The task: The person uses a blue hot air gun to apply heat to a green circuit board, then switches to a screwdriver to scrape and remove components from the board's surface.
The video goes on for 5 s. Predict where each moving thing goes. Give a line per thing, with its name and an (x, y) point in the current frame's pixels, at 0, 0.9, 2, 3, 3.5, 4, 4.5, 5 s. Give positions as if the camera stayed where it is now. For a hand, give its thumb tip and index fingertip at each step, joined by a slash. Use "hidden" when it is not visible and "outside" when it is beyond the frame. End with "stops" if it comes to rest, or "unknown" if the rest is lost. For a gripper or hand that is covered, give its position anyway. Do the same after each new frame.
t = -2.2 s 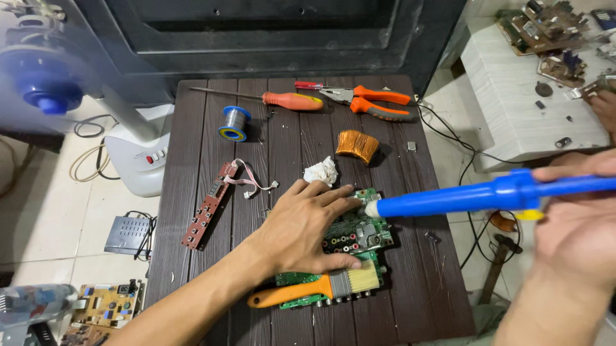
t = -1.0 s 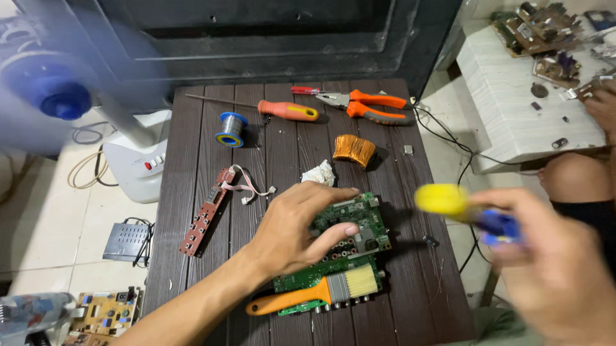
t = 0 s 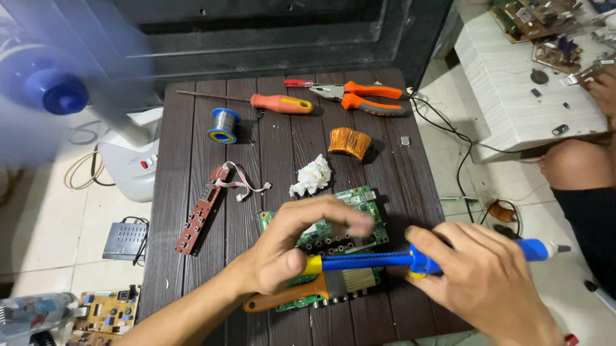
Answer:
blue desoldering pump with yellow plunger: (428, 258) (395, 303) (564, 213) (491, 142) (517, 160) (539, 176) (516, 173) (479, 186)
green circuit board: (322, 227) (322, 227) (331, 224) (331, 225) (335, 218) (326, 218) (325, 229) (323, 229)
left hand: (299, 256)/(366, 227) (338, 295)/(367, 212) (358, 260)/(339, 189) (356, 266)/(337, 192) (335, 224)/(337, 210) (332, 235)/(326, 247) (345, 283)/(343, 199) (350, 273)/(350, 193)
right hand: (407, 268)/(410, 234) (355, 278)/(356, 274) (580, 173)/(555, 204) (518, 115)/(494, 115) unknown

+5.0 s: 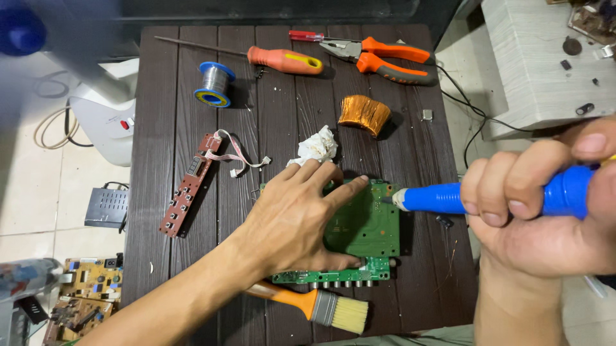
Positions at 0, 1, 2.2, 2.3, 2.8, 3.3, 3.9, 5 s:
blue desoldering pump with yellow plunger: (553, 192) (535, 184) (543, 196) (539, 204) (553, 201) (527, 226) (435, 286) (516, 231)
left hand: (357, 269)/(363, 178) (363, 271)/(360, 176) (361, 269)/(357, 178) (360, 269)/(357, 179) (361, 267)/(358, 178) (353, 203)/(345, 140) (334, 307)/(381, 188) (334, 237)/(368, 170)
right hand: outside/(579, 158) (562, 171)/(514, 176) (613, 222)/(612, 227) (611, 212)/(598, 224) outside/(567, 217) (463, 232)/(489, 211) (402, 280)/(414, 271) (463, 217)/(488, 196)

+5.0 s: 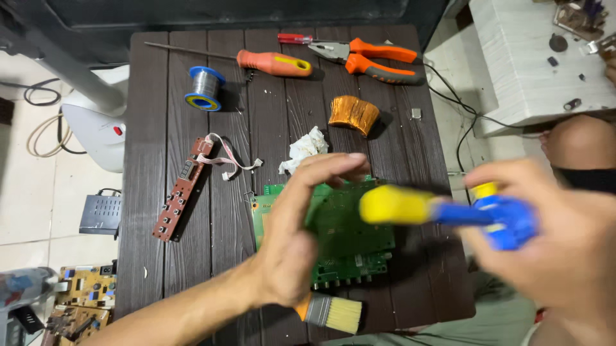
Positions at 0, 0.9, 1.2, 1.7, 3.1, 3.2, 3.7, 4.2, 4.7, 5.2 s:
blue desoldering pump with yellow plunger: (502, 221) (502, 206) (492, 206) (444, 164) (464, 177) (468, 175) (500, 171) outside (484, 213) (465, 248)
left hand: (320, 230)/(354, 164) (353, 273)/(339, 178) (353, 270)/(340, 174) (355, 267)/(342, 174) (355, 265)/(342, 175) (357, 263)/(343, 172) (360, 265)/(344, 173) (358, 271)/(341, 180) (402, 253)/(389, 137) (373, 271)/(431, 215)
right hand: (452, 209)/(475, 187) (553, 206)/(519, 181) (485, 208)/(465, 217) (393, 150)/(406, 136) (406, 166)/(426, 156) (404, 166)/(424, 155) (438, 164)/(448, 148) (615, 168)/(587, 160) (432, 226)/(457, 227) (429, 254)/(448, 233)

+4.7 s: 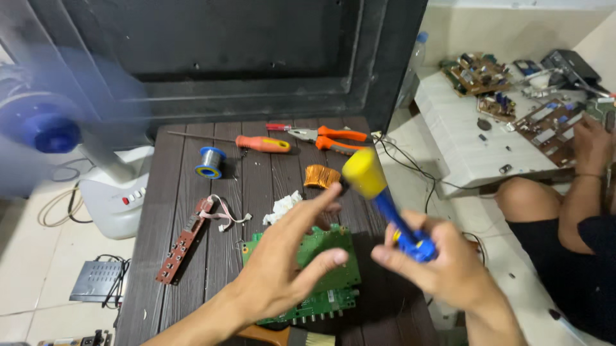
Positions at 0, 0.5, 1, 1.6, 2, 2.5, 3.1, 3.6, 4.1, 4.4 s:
blue desoldering pump with yellow plunger: (412, 240) (411, 274) (428, 301) (433, 312) (428, 309) outside (413, 331) (415, 294) (418, 284) (426, 288)
left hand: (343, 255)/(332, 185) (312, 242)/(348, 221) (402, 301)/(420, 253) (422, 314)/(439, 275) (359, 292)/(389, 258) outside/(354, 328) (324, 331)/(286, 278) (325, 325)/(287, 277) stops
right hand: (379, 253)/(397, 253) (386, 282)/(397, 263) (387, 294)/(393, 280) (387, 314)/(389, 298) (424, 304)/(405, 272) (411, 337)/(408, 323) (393, 314)/(402, 306) (416, 296)/(413, 280) (401, 300)/(417, 287) (403, 304)/(420, 295)

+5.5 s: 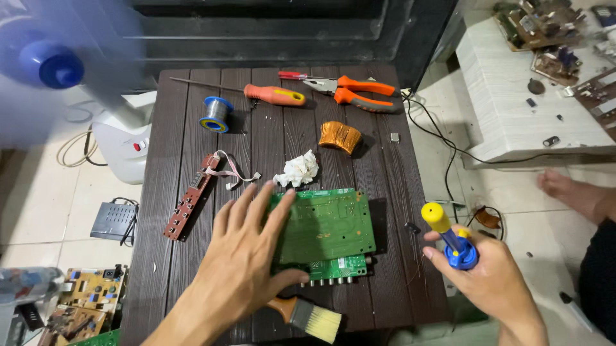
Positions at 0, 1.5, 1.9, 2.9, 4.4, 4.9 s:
blue desoldering pump with yellow plunger: (459, 250) (449, 162) (467, 159) (458, 153) (382, 115) (369, 120)
green circuit board: (316, 228) (310, 230) (316, 230) (326, 226) (330, 226) (331, 226)
left hand: (308, 278)/(289, 193) (317, 227)/(314, 197) (316, 273)/(315, 193) (317, 266)/(312, 196) (326, 266)/(310, 203) (324, 267)/(308, 204)
right hand: (428, 255)/(430, 248) (464, 144)/(446, 140) (473, 143)/(464, 127) (471, 128)/(451, 118) (373, 87)/(362, 102) (352, 90)/(346, 105)

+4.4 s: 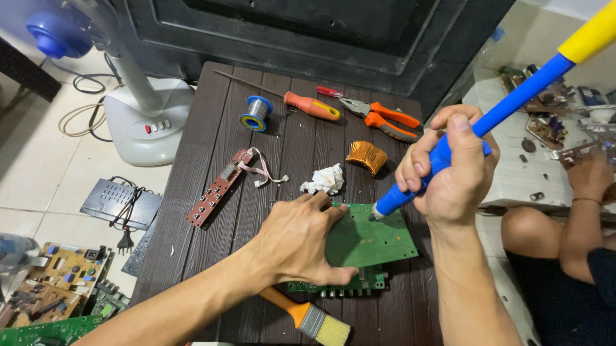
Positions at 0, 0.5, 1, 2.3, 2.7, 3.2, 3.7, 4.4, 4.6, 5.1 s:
blue desoldering pump with yellow plunger: (457, 144) (447, 146) (454, 139) (475, 176) (436, 194) (421, 308) (407, 324) (453, 278) (441, 294) (563, 302)
left hand: (354, 277)/(341, 212) (353, 278)/(339, 214) (352, 278)/(341, 210) (372, 256)/(364, 210) (372, 235)/(363, 169) (370, 257)/(390, 251) (380, 300)/(346, 311) (367, 227)/(368, 242) (372, 225)/(363, 231) (363, 278)/(372, 204)
right hand: (457, 117)/(437, 129) (440, 117)/(423, 129) (448, 114)/(429, 132) (501, 154)/(474, 158) (430, 185)/(408, 198) (393, 328)/(401, 298) (372, 316)/(370, 320) (441, 302)/(444, 263) (442, 303)/(441, 263) (595, 342)/(542, 307)

